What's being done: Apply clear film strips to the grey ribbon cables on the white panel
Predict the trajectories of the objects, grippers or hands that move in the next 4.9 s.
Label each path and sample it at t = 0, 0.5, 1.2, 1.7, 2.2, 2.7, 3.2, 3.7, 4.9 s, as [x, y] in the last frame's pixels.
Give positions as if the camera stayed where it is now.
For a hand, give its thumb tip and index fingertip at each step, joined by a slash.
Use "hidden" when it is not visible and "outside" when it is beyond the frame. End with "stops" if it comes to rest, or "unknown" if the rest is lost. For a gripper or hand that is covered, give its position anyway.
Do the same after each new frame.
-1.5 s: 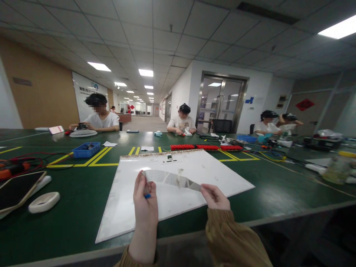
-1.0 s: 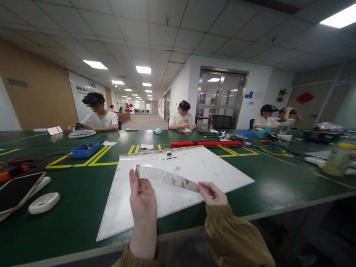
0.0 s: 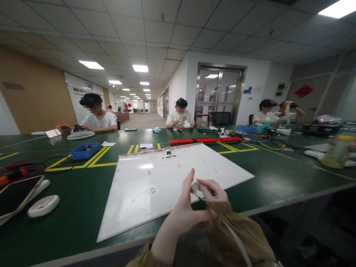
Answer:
grey ribbon cable with blue tip: [227, 226] [164, 195] [169, 190] [169, 189] [174, 189] [173, 187] [170, 186] [172, 187] [170, 195]
left hand: [212, 212]/[193, 171] [181, 178]/[176, 168] [176, 182]/[171, 172] [175, 180]/[175, 171] [186, 179]/[196, 179] [182, 178]/[195, 177] [187, 180]/[191, 176] [192, 182]/[199, 181] [189, 187]/[189, 193]
right hand: [200, 184]/[196, 181] [201, 183]/[198, 179] [192, 195]/[187, 189] [193, 192]/[189, 179] [200, 192]/[195, 180] [197, 201]/[190, 189] [197, 203]/[187, 197] [195, 192]/[195, 202] [193, 193]/[195, 203]

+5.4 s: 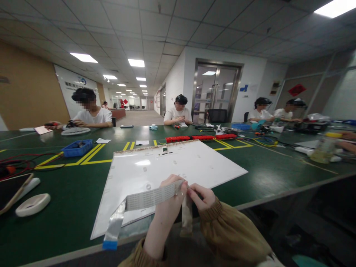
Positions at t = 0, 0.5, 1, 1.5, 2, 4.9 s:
grey ribbon cable with blue tip: [166, 192] [165, 188] [166, 192] [168, 195] [168, 196] [166, 178]
left hand: [184, 182]/[185, 188] [183, 181]/[184, 186] [186, 184]/[186, 188] [187, 185]/[189, 184] [189, 184]/[189, 187] [132, 155]/[145, 164]
right hand: [190, 190]/[190, 198] [189, 189]/[189, 197] [191, 187]/[191, 197] [192, 188]/[192, 196] [194, 186]/[193, 195] [175, 170]/[180, 177]

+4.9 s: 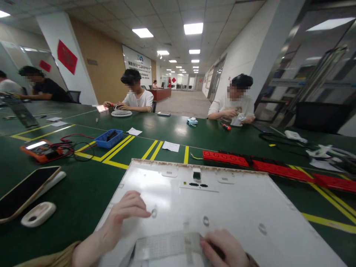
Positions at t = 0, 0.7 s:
grey ribbon cable with blue tip: [181, 243] [180, 229]
left hand: [122, 216]/[149, 220] [174, 242]/[182, 237]
right hand: [200, 239]/[207, 253] [190, 224]/[194, 237]

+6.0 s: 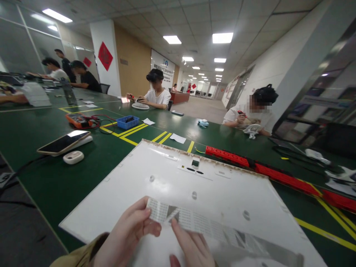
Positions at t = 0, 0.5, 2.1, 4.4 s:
grey ribbon cable with blue tip: [214, 230] [208, 231] [203, 226] [203, 234]
left hand: [154, 208]/[160, 214] [154, 212]/[163, 214] [161, 242]/[166, 219] [157, 237]/[164, 212]

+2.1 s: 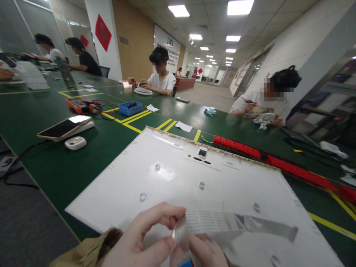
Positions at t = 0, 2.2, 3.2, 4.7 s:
grey ribbon cable with blue tip: [218, 222] [218, 230] [209, 232] [224, 264]
left hand: [172, 237]/[176, 211] [168, 231]/[173, 203] [192, 259]/outside outside

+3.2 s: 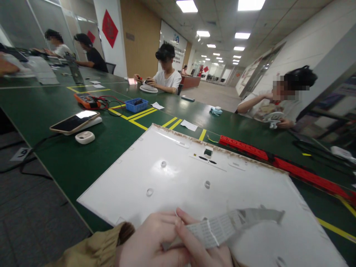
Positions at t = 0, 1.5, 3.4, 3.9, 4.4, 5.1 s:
grey ribbon cable with blue tip: [217, 230] [233, 261] [212, 247] [212, 245] [236, 239] [240, 223]
left hand: [200, 254]/[206, 264] outside unknown
right hand: [182, 243]/[175, 224] [187, 258]/[181, 241] outside/[169, 251] [175, 263]/[169, 240] [200, 247]/[196, 215] [193, 229]/[203, 193]

